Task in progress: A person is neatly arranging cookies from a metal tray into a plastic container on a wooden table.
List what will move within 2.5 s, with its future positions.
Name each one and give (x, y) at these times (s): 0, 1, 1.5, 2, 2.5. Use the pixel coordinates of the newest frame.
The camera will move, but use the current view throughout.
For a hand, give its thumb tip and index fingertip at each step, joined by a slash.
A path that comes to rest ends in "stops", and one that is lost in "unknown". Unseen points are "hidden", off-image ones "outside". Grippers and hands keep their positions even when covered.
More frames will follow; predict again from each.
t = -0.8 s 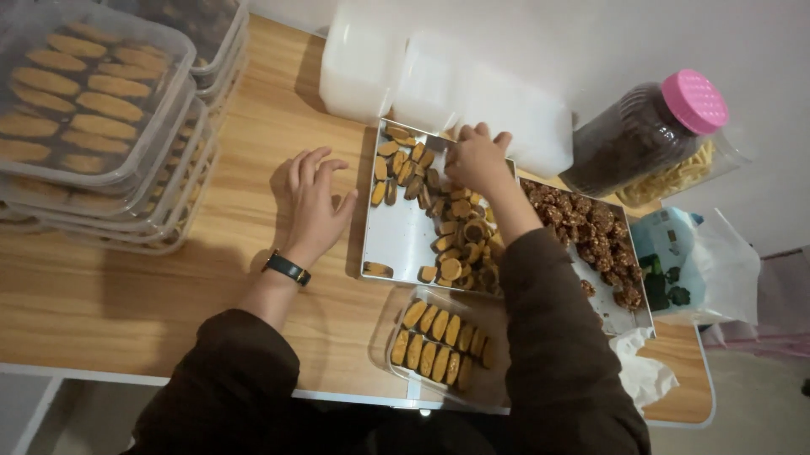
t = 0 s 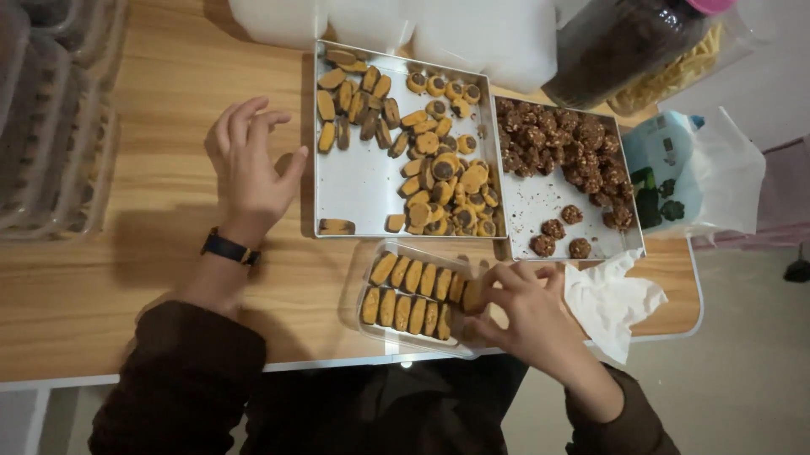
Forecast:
clear plastic container of cookies: (420, 297) (420, 297) (420, 297) (428, 288) (486, 343)
oblong yellow and chocolate cookie: (472, 296) (472, 295) (471, 298) (474, 274) (546, 327)
left hand: (300, 149)/(287, 124) (297, 149)/(285, 124) (296, 149)/(285, 124) (285, 137)/(272, 119) (156, 91)/outside
right hand: (469, 321)/(482, 314) (471, 323)/(467, 314) (490, 318)/(482, 303) (470, 293)/(474, 277) (731, 311)/(781, 219)

